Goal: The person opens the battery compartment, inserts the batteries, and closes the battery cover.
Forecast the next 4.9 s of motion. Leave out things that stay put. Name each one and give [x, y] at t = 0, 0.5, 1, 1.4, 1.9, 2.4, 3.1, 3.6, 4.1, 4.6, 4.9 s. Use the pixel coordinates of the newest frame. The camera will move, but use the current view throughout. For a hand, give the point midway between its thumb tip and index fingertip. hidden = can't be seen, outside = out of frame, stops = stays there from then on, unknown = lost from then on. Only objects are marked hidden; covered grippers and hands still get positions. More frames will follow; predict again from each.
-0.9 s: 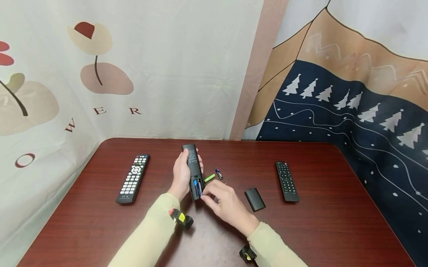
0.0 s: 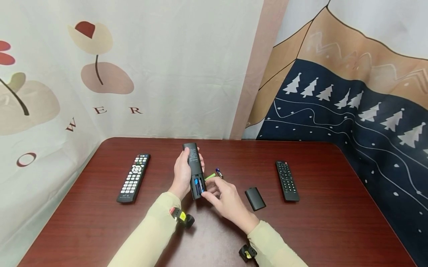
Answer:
right hand: [197, 189] [197, 188] [199, 189] [199, 189] [201, 189] [207, 190] [221, 187] [228, 190] [237, 191] [242, 191] [243, 192]

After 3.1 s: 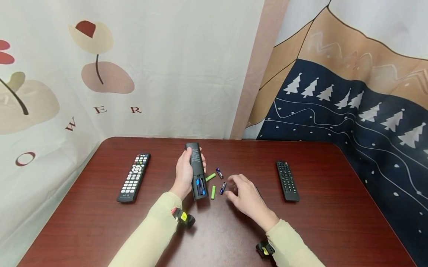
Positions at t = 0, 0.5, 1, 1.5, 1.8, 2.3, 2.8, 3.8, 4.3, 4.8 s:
black battery cover: [255, 198] [255, 198] [255, 198] [255, 198] [253, 196] [251, 194] [246, 190] [229, 188] [222, 189] [217, 190]
right hand: [221, 187] [229, 190] [237, 191] [242, 191] [244, 192] [244, 192] [238, 187] [220, 184] [213, 185] [208, 186]

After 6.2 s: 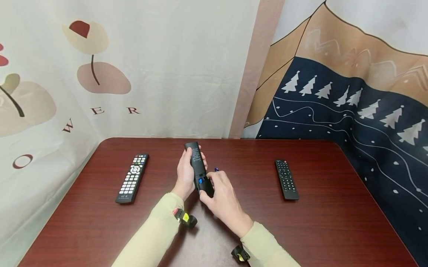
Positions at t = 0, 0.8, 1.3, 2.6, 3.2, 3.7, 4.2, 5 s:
slim black remote control: [199, 170] [199, 169] [199, 169] [197, 171] [198, 170] [198, 170] [195, 170] [187, 172]
black battery cover: [208, 187] [205, 185] [204, 185] [202, 188] [202, 187] [203, 187] [198, 188] hidden

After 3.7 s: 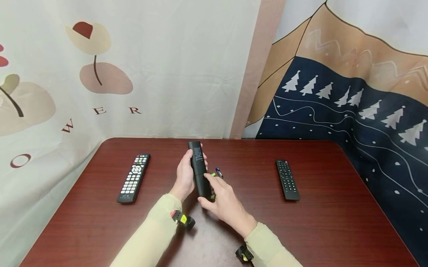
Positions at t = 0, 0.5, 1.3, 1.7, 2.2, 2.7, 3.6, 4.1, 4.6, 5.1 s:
slim black remote control: [199, 170] [196, 170] [188, 172] [184, 173] [179, 174] [174, 177] [168, 178] [166, 178] stops
left hand: [191, 147] [189, 147] [185, 150] [181, 150] [175, 152] [171, 155] [166, 157] [163, 158] [162, 160] [162, 161]
right hand: [195, 186] [195, 188] [201, 185] [208, 182] [214, 181] [223, 179] [246, 175] [258, 172] [269, 171] [276, 170]

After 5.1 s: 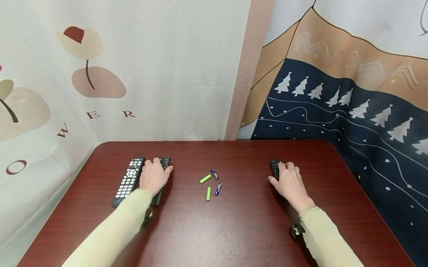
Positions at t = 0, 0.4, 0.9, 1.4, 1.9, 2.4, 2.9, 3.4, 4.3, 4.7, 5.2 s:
black remote control with small buttons: [282, 179] [282, 179] [281, 179] [281, 178] [279, 177] [275, 175] [270, 172] [265, 171] [256, 171] [252, 170] [247, 171]
left hand: [157, 164] [156, 164] [156, 165] [156, 166] [155, 166] [156, 164] [162, 163] [170, 164] [185, 166] [193, 167] [203, 170]
right hand: [270, 170] [273, 171] [274, 172] [274, 173] [273, 170] [268, 166] [264, 164] [260, 163] [251, 163] [248, 163] [243, 164]

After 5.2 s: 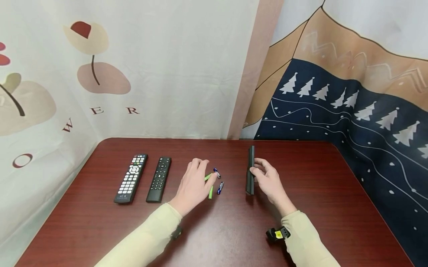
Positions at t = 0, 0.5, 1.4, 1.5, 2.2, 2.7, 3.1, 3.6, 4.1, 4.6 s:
left hand: [206, 168] [216, 172] [236, 181] [237, 182] [242, 186] stops

